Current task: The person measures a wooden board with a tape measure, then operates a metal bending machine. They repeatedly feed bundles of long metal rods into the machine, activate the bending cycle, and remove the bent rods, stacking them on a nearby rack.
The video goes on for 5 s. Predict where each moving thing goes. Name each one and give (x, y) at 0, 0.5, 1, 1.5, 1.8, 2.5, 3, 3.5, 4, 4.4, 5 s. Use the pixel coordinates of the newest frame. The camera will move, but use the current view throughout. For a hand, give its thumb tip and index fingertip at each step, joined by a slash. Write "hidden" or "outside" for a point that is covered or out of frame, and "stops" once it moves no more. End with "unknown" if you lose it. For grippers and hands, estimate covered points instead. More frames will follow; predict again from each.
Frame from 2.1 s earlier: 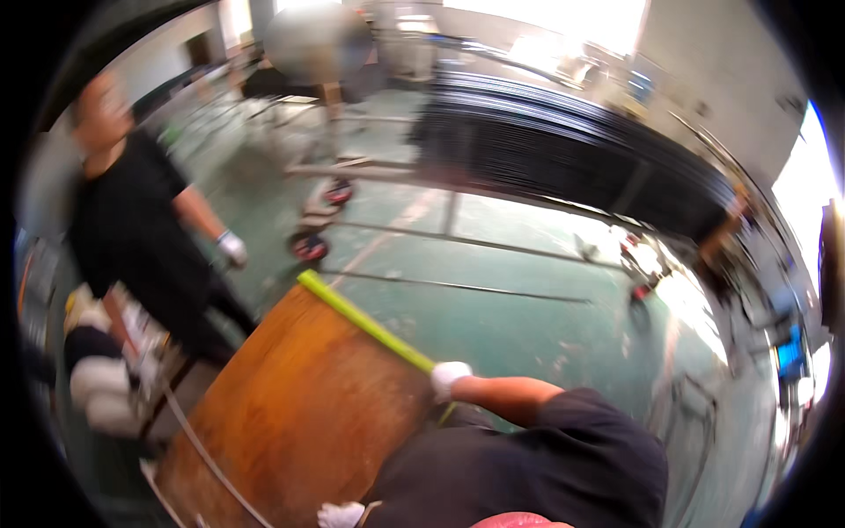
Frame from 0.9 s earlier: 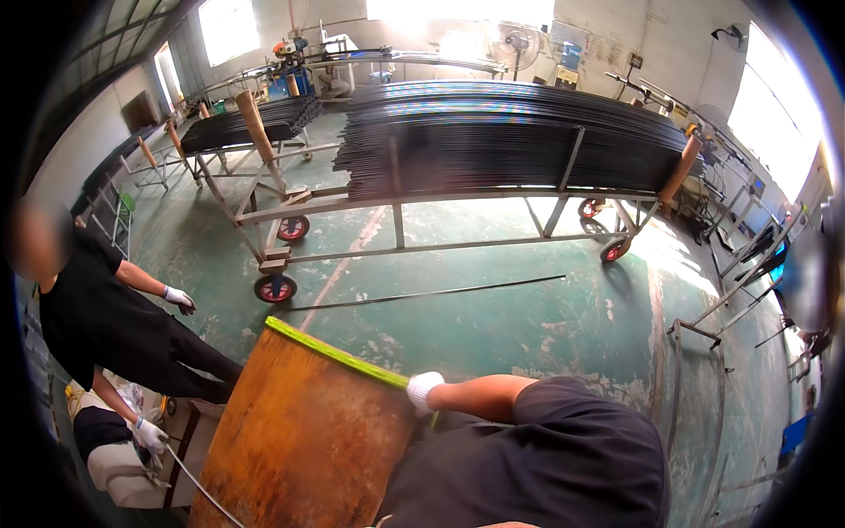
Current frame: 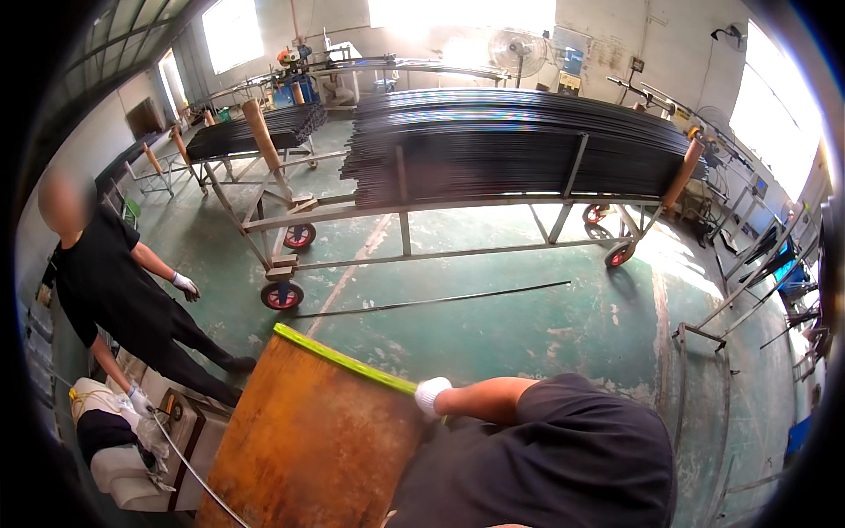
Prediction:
left hand: outside outside outside (346, 524)/(341, 527) (323, 504)/(314, 509) (327, 504)/(313, 509) (326, 505)/(314, 510) (318, 501)/(311, 505) (311, 504)/(309, 511) stops
right hand: (429, 420)/(431, 404) (429, 418)/(432, 400) (435, 415)/(437, 390) (401, 393)/(408, 372) (389, 382)/(404, 372) (388, 381)/(406, 375) (389, 382)/(406, 376) (389, 384)/(405, 374) (403, 393)/(419, 385) stops

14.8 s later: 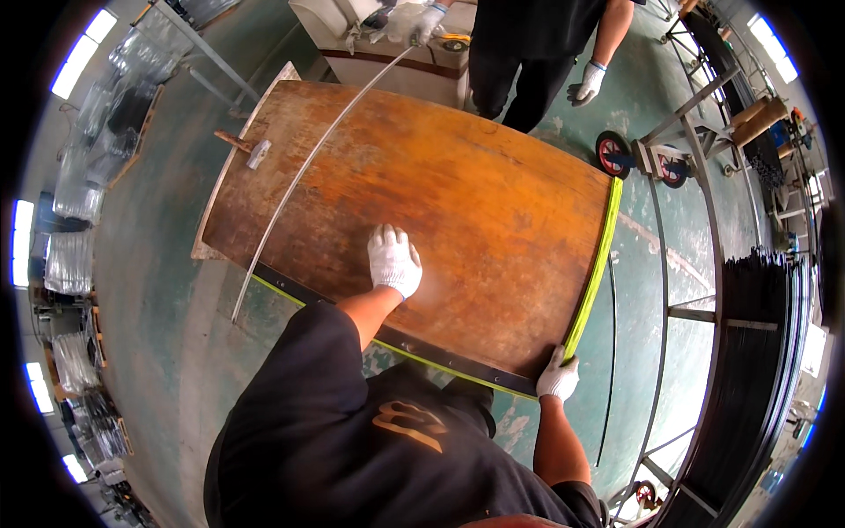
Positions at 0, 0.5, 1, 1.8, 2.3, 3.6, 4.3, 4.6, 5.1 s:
left hand: (410, 244)/(398, 231) (410, 246)/(400, 232) (325, 304)/(313, 285) (327, 269)/(324, 260) (479, 338)/(486, 334) (489, 393)/(487, 384) (613, 444)/(612, 439) (591, 490)/(590, 483) outside
right hand: (561, 347)/(565, 360) (561, 347)/(566, 358) (557, 351)/(563, 356) (508, 437)/(501, 440) (466, 480)/(462, 484) (459, 506)/(447, 503) outside (469, 526)/(455, 518) outside

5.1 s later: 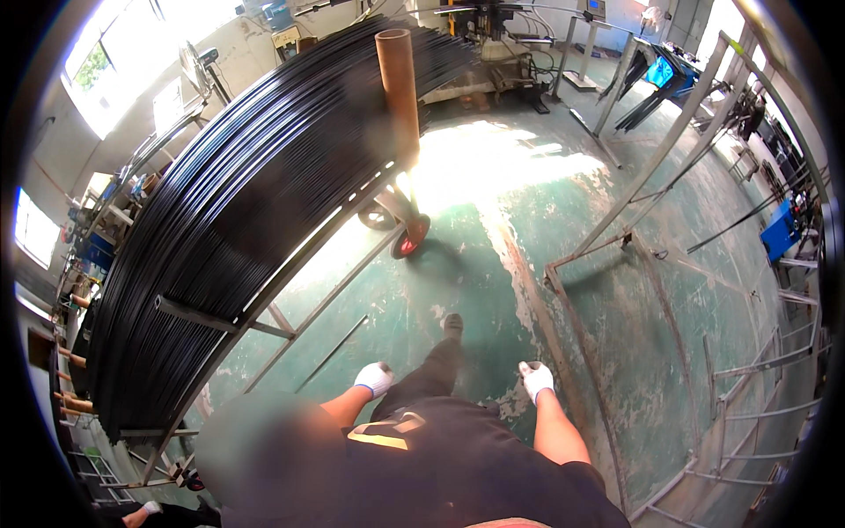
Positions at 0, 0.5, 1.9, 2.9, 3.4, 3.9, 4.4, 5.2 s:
bundle of long dark metal rods: (448, 1) (448, 1) (448, 1) (448, 1) (391, 0) outside (390, 2) (394, 1)
left hand: (394, 372)/(392, 371) (473, 185)/(473, 182) (511, 54)/(510, 58) (345, 53)/(345, 60) (294, 66)/(296, 75) (300, 55)/(304, 55) (313, 48)/(316, 49) (317, 47)/(315, 50)
right hand: (521, 366)/(525, 368) (565, 309)/(567, 315) (563, 125)/(567, 131) (495, 77)/(498, 80) (477, 60)/(480, 62) (476, 59)/(480, 61) (473, 62)/(478, 65) (474, 64)/(478, 68)

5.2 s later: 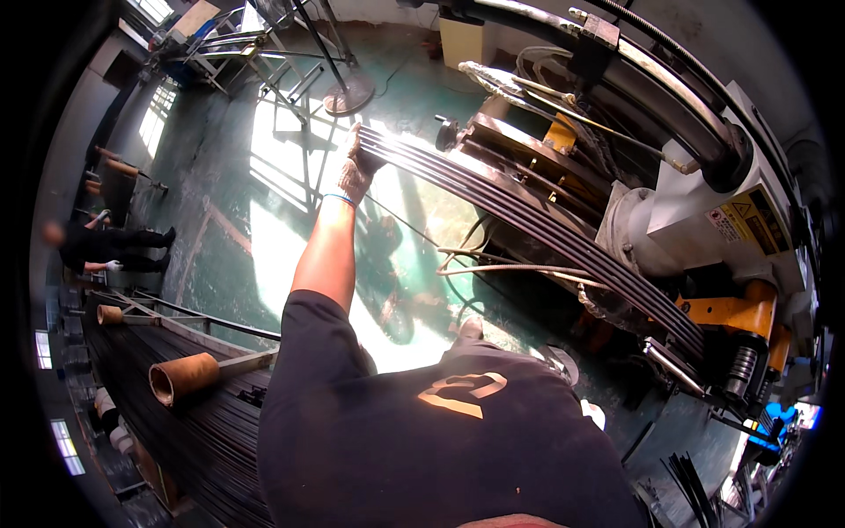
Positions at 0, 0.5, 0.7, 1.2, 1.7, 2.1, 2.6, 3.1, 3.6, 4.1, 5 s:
bundle of long dark metal rods: (594, 261) (623, 280) (638, 293) (639, 305) (639, 305) (639, 305) (639, 305) (639, 305) (723, 332) (750, 325) (763, 305)
left hand: (356, 132)/(363, 122) (357, 129)/(368, 115) (336, 127)/(354, 121) (357, 182)/(374, 185) (489, 293)/(493, 298) (547, 341)/(541, 339) (506, 361)/(500, 361) (546, 265)/(548, 268) (709, 159)/(693, 138) unknown
right hand: (584, 400)/(583, 406) (573, 414)/(570, 419) (568, 409)/(566, 415) (574, 411)/(570, 419) (619, 401)/(616, 406) (605, 423)/(600, 428) (588, 446)/(585, 449) (634, 426)/(631, 424) (712, 408)/(709, 400) (745, 360)/(740, 353) (747, 353)/(745, 347)

